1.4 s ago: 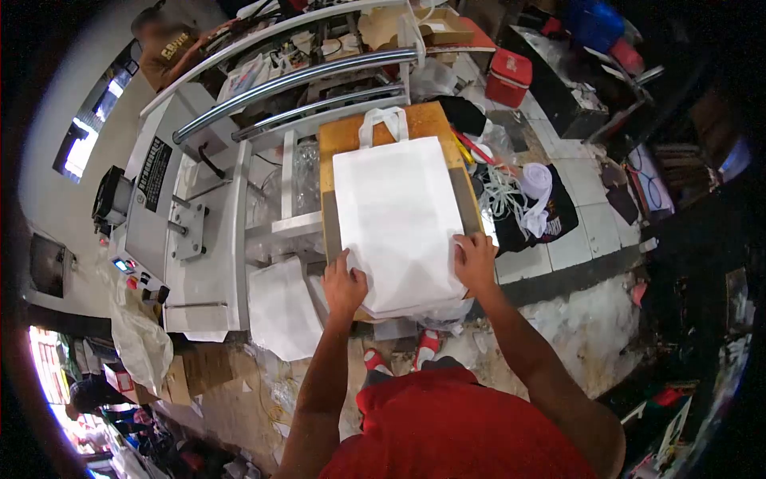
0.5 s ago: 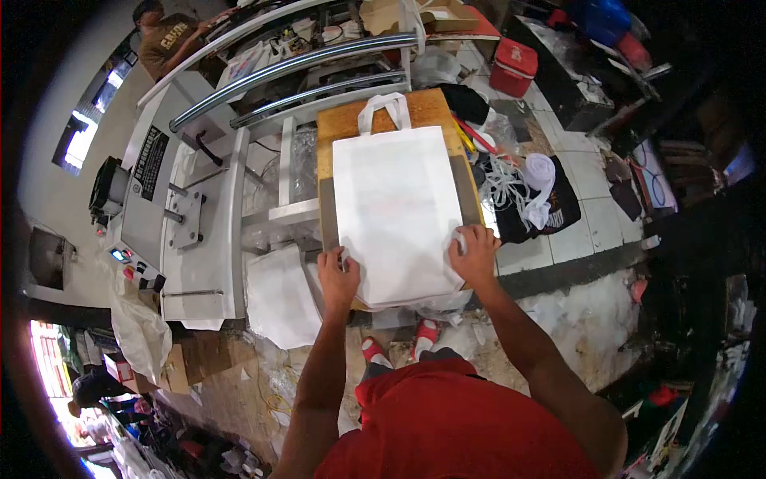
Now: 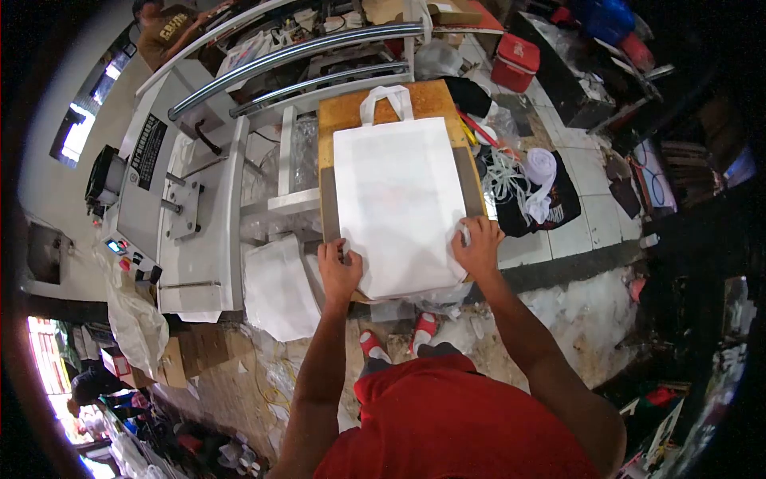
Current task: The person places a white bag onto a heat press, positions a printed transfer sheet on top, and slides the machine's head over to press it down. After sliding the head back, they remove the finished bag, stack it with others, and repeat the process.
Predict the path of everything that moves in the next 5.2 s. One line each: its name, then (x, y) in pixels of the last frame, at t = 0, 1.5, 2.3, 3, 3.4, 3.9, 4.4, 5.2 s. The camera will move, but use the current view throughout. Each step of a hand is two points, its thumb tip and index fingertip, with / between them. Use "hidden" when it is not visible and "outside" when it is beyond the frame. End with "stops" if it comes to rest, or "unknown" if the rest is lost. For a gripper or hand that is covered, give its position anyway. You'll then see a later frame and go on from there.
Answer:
printed transfer sheet: hidden (358, 278) (402, 209) (398, 195) stops
left hand: (349, 251)/(343, 239) (326, 391)/(321, 382) (362, 214)/(353, 201) (360, 218)/(355, 206) (359, 217)/(355, 205) (360, 217)/(354, 205) (290, 246)/(284, 236) (170, 275)/(161, 267)
right hand: (459, 231)/(463, 218) (366, 279)/(363, 278) (453, 185)/(465, 164) (435, 206)/(437, 192) stops

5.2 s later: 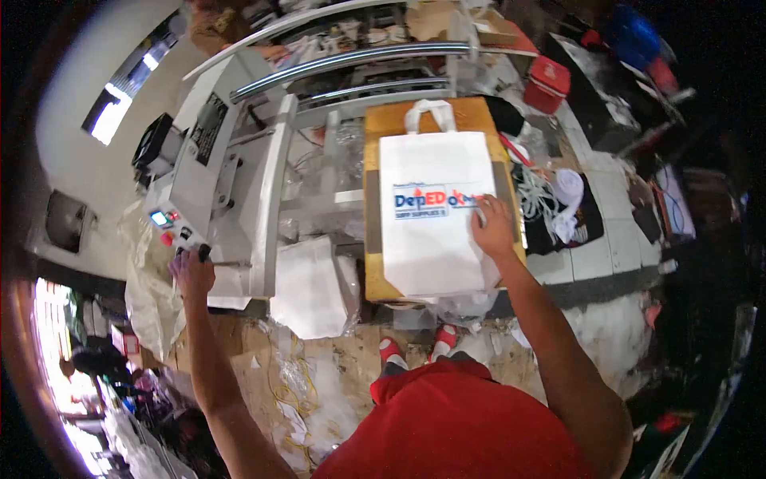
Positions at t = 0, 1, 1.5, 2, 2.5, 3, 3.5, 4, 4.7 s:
white tote bag: (306, 287) (306, 287) (306, 287) (306, 287) (306, 287) (306, 353) (291, 408) (145, 287) (239, 240)
sliding heat press head: (221, 192) (382, 176) (442, 178) (450, 155) (440, 168) (434, 168) stops
left hand: (206, 255)/(198, 246) (414, 246)/(403, 240) (312, 299)/(316, 290) (303, 329)/(297, 324) (297, 344)/(290, 335) (289, 371)/(281, 354) (256, 396)/(261, 387) (94, 292)/(99, 284) (200, 257)/(199, 243)
right hand: (475, 213)/(480, 198) (524, 196)/(528, 182) (419, 249)/(428, 236) (523, 239)/(533, 229) (533, 242)/(544, 227) (382, 358)/(396, 356) (321, 407)/(324, 404) (125, 285)/(126, 274) (245, 253)/(247, 246)

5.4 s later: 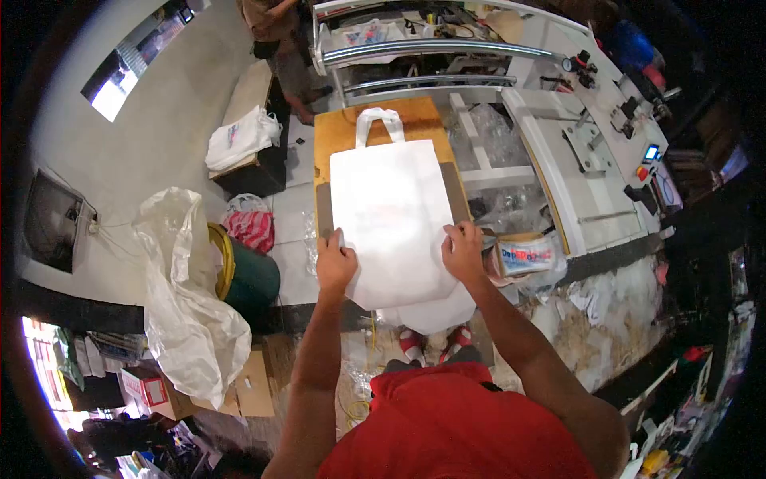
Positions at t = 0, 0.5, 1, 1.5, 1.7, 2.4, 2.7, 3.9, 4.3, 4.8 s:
printed transfer sheet: (525, 256) (525, 256) (515, 257) (526, 301) (443, 255) (390, 215) stops
left hand: (343, 246)/(337, 226) (321, 381)/(311, 377) (412, 389)/(407, 387) (495, 294)/(493, 268) (404, 252)/(395, 236) (356, 236)/(350, 225) (355, 236)/(350, 225) (352, 236)/(344, 224) (340, 235)/(334, 224) (343, 238)/(338, 227)
right hand: (451, 236)/(450, 224) (523, 271)/(525, 261) (524, 249)/(525, 241) (521, 281)/(516, 275) (487, 241)/(489, 220) (427, 227)/(432, 209) (426, 226)/(431, 209) (427, 225)/(433, 205) (513, 201)/(519, 192) (628, 196)/(639, 188)

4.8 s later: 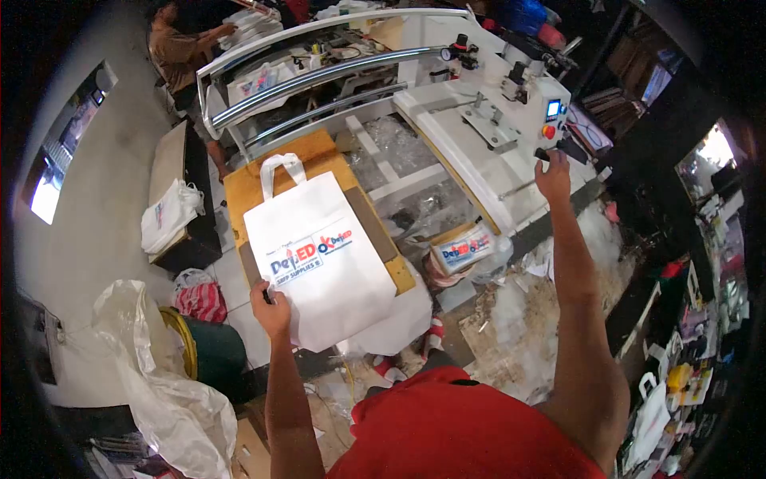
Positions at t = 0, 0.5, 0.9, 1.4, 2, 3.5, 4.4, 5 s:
white tote bag: (395, 323) (395, 323) (395, 323) (395, 323) (395, 323) (392, 322) (625, 115) (498, 164)
sliding heat press head: (493, 126) (493, 124) (495, 120) (454, 131) (354, 188) (391, 158) stops
right hand: (541, 158)/(549, 146) (538, 155)/(543, 143) (539, 154)/(542, 145) (493, 169)/(504, 166) (375, 241)/(384, 233) (419, 296)/(417, 289) (679, 130)/(679, 122) (538, 165)/(535, 158)

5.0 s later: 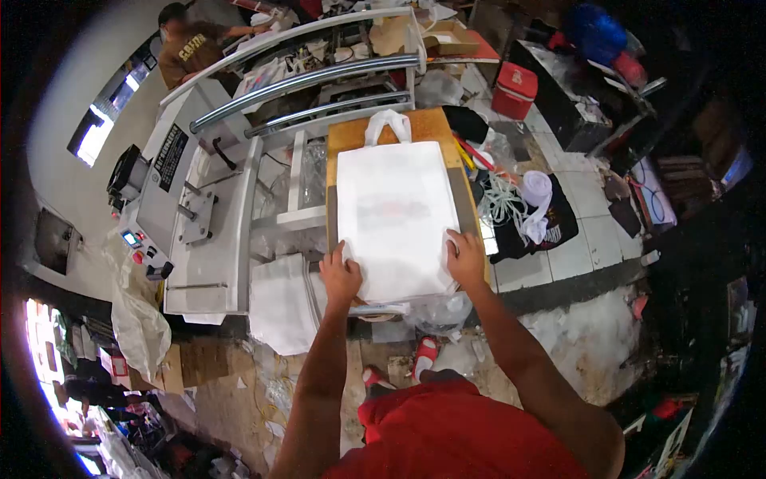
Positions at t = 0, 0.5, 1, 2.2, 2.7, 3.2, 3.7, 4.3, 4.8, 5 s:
printed transfer sheet: hidden hidden hidden (362, 295) (374, 367) (395, 214) stops
left hand: (349, 259)/(342, 239) (349, 261)/(341, 242) (303, 310)/(301, 302) (335, 411)/(331, 404) (357, 350)/(354, 345) (361, 215)/(353, 211) (356, 238)/(351, 223) stops
right hand: (449, 240)/(450, 228) (452, 242)/(454, 230) (483, 293)/(485, 290) (360, 293)/(359, 279) (377, 347)/(376, 337) (467, 215)/(479, 201) (431, 231)/(439, 210) unknown

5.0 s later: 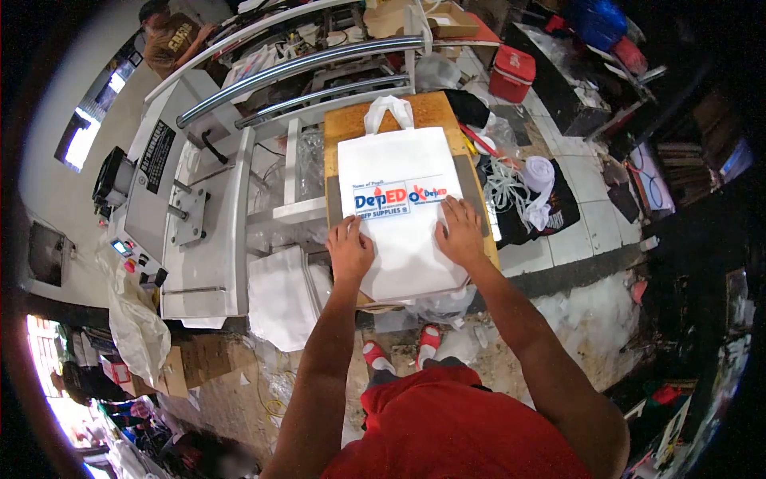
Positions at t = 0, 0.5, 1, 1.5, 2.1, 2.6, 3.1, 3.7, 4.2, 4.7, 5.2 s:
sliding heat press head: (187, 216) (187, 216) (187, 216) (187, 216) (187, 216) (165, 224) (197, 206) (314, 190) (364, 183) (440, 143) (458, 170)
left hand: (360, 233)/(358, 215) (361, 235)/(360, 214) (361, 236)/(361, 215) (362, 234)/(361, 215) (288, 248)/(276, 232) (160, 279)/(150, 271) (195, 273)/(192, 265) (328, 260)/(323, 251) (292, 330)/(296, 324) (275, 326)/(270, 325) (272, 320)/(265, 319)
right hand: (440, 223)/(446, 200) (441, 225)/(446, 201) (440, 224)/(446, 202) (442, 225)/(447, 202) (443, 224)/(450, 199) (441, 223)/(450, 195) (443, 224)/(457, 194) (460, 210)/(468, 188) (370, 246)/(388, 244) (496, 231)/(501, 224) (523, 238)/(530, 222)

